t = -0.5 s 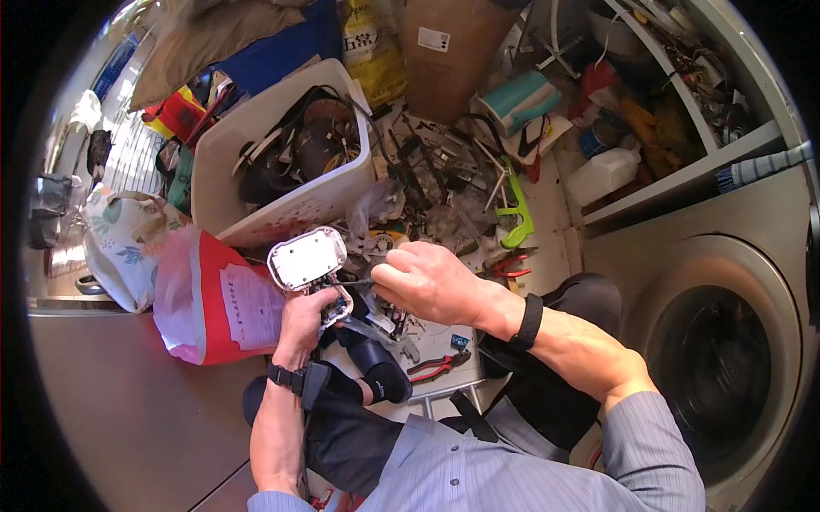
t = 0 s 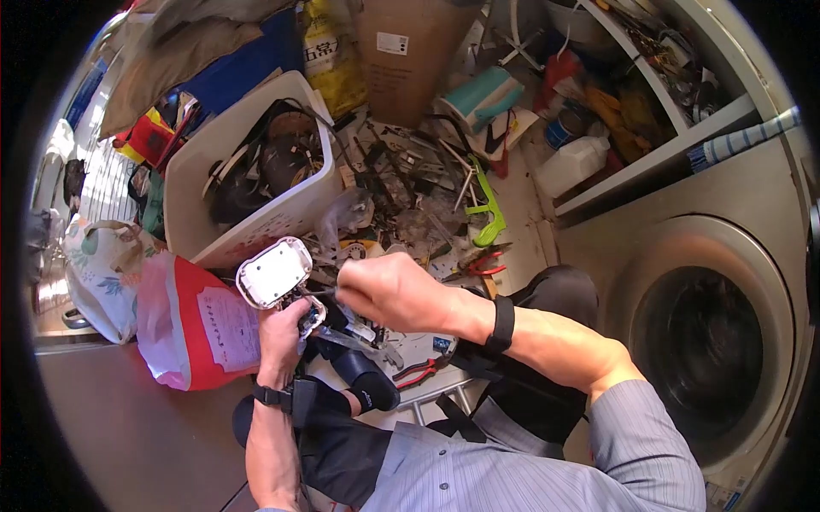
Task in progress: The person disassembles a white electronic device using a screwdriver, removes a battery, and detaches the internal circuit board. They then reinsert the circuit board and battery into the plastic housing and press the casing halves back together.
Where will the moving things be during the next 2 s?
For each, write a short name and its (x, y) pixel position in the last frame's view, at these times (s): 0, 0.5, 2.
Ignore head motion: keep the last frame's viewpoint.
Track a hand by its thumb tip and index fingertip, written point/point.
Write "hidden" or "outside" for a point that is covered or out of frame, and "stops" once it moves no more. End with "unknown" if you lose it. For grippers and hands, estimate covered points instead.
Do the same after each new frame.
left hand: (302, 298)/(307, 293) (306, 296)/(312, 293) (319, 299)/(324, 294)
right hand: (343, 302)/(353, 286) (336, 292)/(338, 272) (337, 278)/(338, 260)

